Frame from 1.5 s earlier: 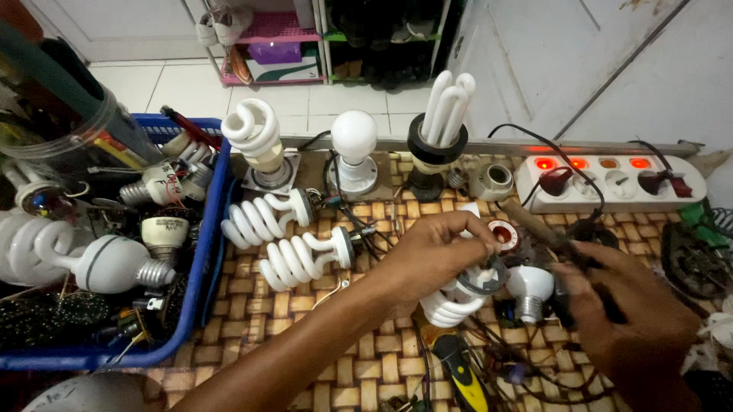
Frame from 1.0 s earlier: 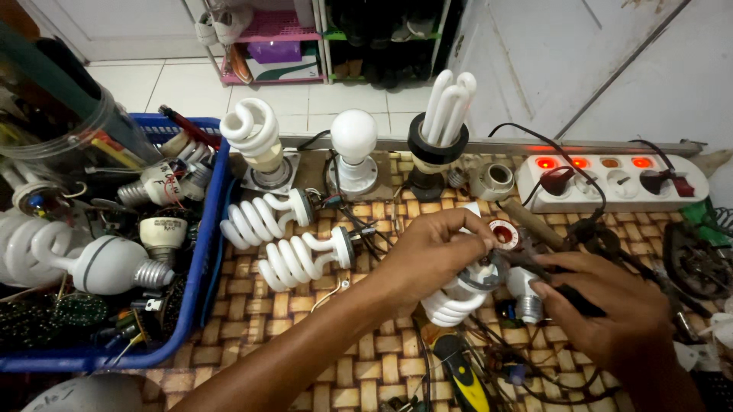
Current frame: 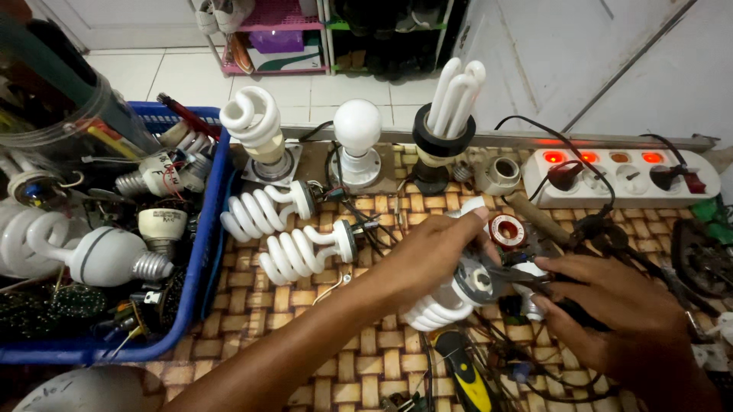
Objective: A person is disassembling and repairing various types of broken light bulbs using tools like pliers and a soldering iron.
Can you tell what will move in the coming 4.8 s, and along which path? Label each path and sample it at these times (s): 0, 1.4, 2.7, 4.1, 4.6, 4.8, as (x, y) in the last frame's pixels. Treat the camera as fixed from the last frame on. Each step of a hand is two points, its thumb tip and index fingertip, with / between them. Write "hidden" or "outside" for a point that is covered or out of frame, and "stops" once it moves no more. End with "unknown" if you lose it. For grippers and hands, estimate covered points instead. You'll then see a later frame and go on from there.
white spiral bulb with open grey base: (451, 298) (449, 304) (482, 301) (457, 273) stops
black-handled pliers: (547, 292) (534, 255) (546, 239) (545, 259) stops
left hand: (485, 203)/(497, 267) (490, 208)/(510, 249) (507, 317)/(529, 275) (497, 268)/(507, 238) (499, 260)/(510, 233) (502, 266)/(510, 234)
right hand: (540, 298)/(547, 291) (511, 289)/(504, 261) (535, 266)/(525, 250) (547, 267)/(564, 275) (547, 269)/(550, 253) (546, 270)/(552, 261)

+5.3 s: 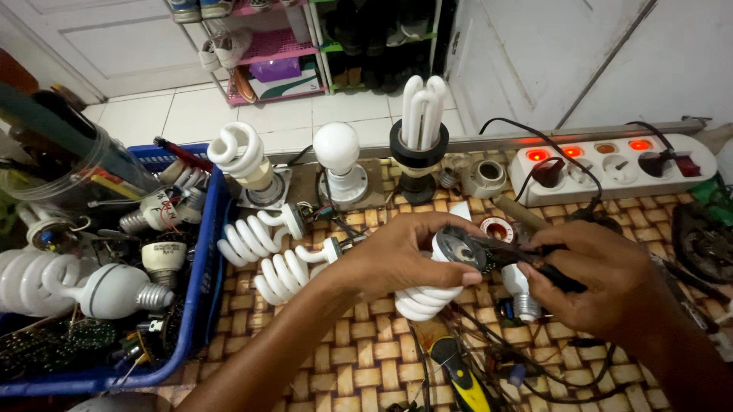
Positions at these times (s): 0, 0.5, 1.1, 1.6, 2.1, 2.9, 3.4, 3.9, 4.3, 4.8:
white spiral bulb with open grey base: (438, 280) (438, 274) (444, 293) (431, 219) (417, 205) (414, 200) (407, 191) (408, 204) (413, 254) (421, 252)
black-handled pliers: (527, 259) (528, 253) (637, 204) (472, 318) (481, 323) stops
left hand: (475, 279)/(488, 241) (470, 265)/(485, 236) (472, 300)/(494, 266) (460, 215)/(452, 171) (436, 186)/(423, 153) (430, 184)/(416, 148) (418, 172)/(404, 140) (427, 184)/(418, 161) (446, 250)/(430, 219) (449, 265)/(434, 229)
right hand: (527, 268)/(547, 273) (525, 263)/(536, 256) (622, 201)/(606, 202) (469, 346)/(479, 325) (475, 264)/(456, 259) (466, 259)/(455, 253) (461, 241)/(456, 241) (468, 253)/(462, 254) (478, 264)/(476, 262) (471, 262)/(470, 257)

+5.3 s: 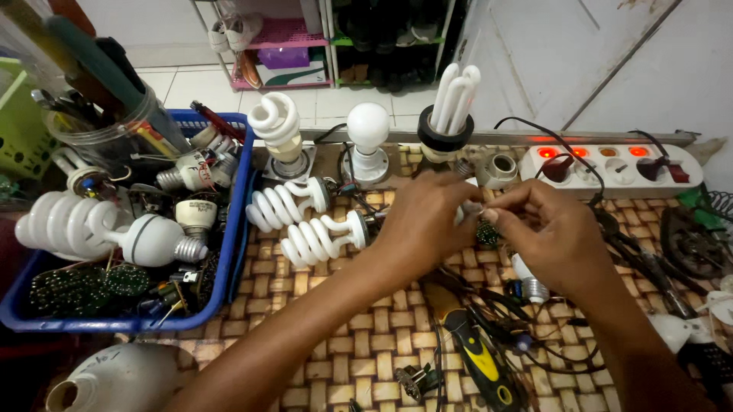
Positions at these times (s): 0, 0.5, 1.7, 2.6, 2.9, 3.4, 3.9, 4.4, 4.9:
short thin white wire: (482, 211) (501, 210) (522, 246) (526, 262) (521, 255) stops
black and white soldering gun: (699, 349) (699, 349) (699, 349) (699, 349) (699, 349) (705, 349) (727, 344) (720, 351) (721, 359)
white bulb housing with screw base: (669, 332) (669, 332) (669, 332) (669, 332) (669, 332) (669, 332) (669, 332) (669, 332) (649, 308)
left hand: (468, 216)/(481, 203) (495, 208)/(503, 214) (515, 247)/(519, 239) (522, 268)/(532, 260) (513, 258)/(520, 252) (515, 253)/(516, 247) (513, 253)/(513, 251) (514, 256)/(518, 248) (512, 256)/(514, 254)
right hand: (489, 212)/(491, 212) (511, 214)/(507, 206) (534, 250)/(535, 239) outside (708, 295)/(703, 291) (707, 357)/outside outside outside (634, 327)/(654, 288)

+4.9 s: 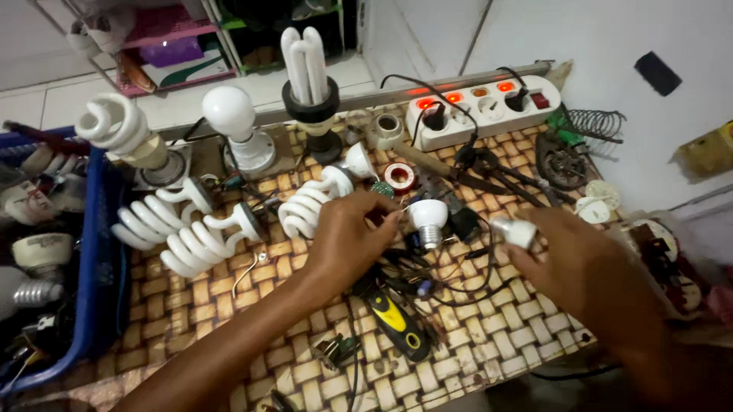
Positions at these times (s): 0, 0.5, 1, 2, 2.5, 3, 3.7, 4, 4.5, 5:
short thin white wire: (404, 209) (403, 210) (388, 203) hidden hidden hidden (369, 227) (352, 209) (351, 205) (355, 202)
white bulb housing with screw base: (515, 232) (486, 216) stops
left hand: (398, 215)/(401, 212) (395, 212)/(400, 219) (382, 205)/(384, 210) (351, 248)/(353, 229) (353, 246)/(361, 243) (348, 231)/(351, 225) (360, 230)/(366, 226) (348, 216)/(357, 206) (341, 213)/(352, 212) (346, 209)/(352, 202)
right hand: (512, 252)/(522, 213) (475, 298)/(453, 286) (446, 290)/(433, 272) (392, 291)/(390, 279) (434, 290)/(429, 278) (435, 287)/(423, 281) (399, 237)/(394, 233) (375, 215)/(365, 200) (376, 206)/(370, 191) (371, 206)/(361, 193)

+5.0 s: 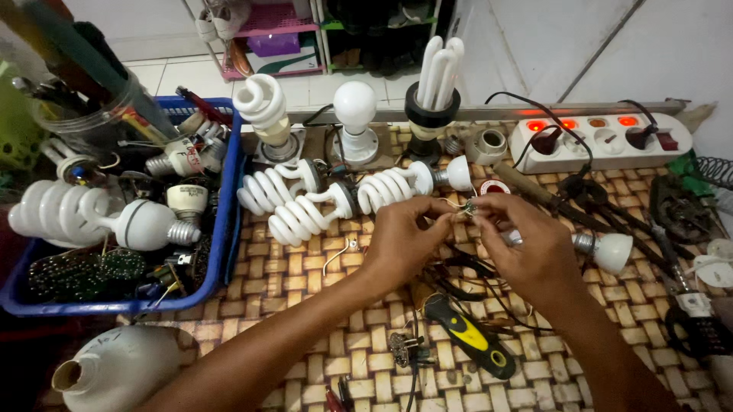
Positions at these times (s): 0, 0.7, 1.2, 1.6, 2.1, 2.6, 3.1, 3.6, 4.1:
short thin white wire: (463, 211) (462, 212) (474, 217) (466, 205) (463, 208) (470, 229) (470, 231) (475, 236) (465, 218)
wooden-handled knife: (547, 199) (547, 199) (547, 199) (547, 199) (547, 199) (547, 199) (542, 190) (609, 245) (552, 240)
left hand: (450, 216)/(457, 210) (458, 210)/(458, 207) (468, 216)/(470, 215) (458, 210)/(463, 210) (458, 215)/(461, 217) (466, 229)/(467, 231) (465, 235)/(469, 226) (467, 237)/(470, 239) (457, 222)/(463, 226)
right hand: (480, 218)/(475, 203) (466, 217)/(469, 213) (486, 221)/(485, 217) (552, 228)/(547, 219) (500, 315)/(497, 283) (577, 248)/(562, 234) (527, 202)/(534, 191) (639, 290)/(610, 236) (548, 278)/(560, 256)

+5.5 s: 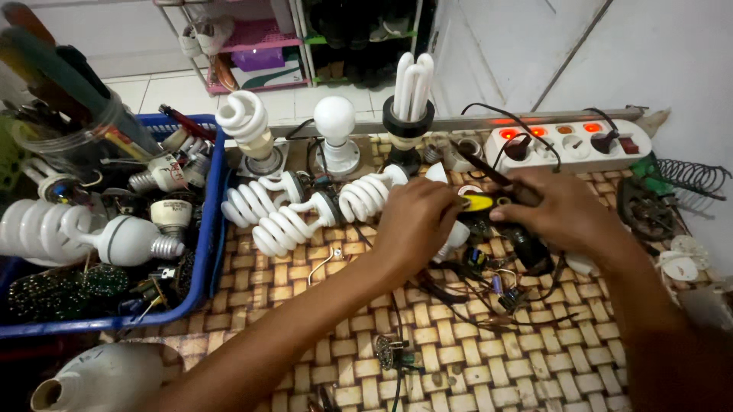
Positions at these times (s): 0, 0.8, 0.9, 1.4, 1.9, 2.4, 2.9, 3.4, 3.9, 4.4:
wooden-handled knife: (504, 182) (504, 222) (499, 224) (494, 218) (500, 219) (497, 218) (493, 213) (496, 215) (486, 217) (489, 212)
left hand: (462, 201)/(459, 210) (468, 207)/(471, 213) (471, 207)/(471, 207) (465, 204)/(471, 203) (466, 204)/(471, 206) (470, 202)/(475, 196) (469, 201)/(476, 197) (470, 200)/(476, 196) (469, 202)/(475, 196) (465, 200)/(470, 195)
right hand: (493, 217)/(489, 188) (508, 254)/(507, 224) (511, 257)/(506, 224) (497, 256)/(498, 224) (507, 256)/(504, 231) (502, 259)/(501, 230) (495, 238)/(494, 230) (499, 242)/(497, 251) (482, 234)/(490, 224) (483, 225)/(490, 221)

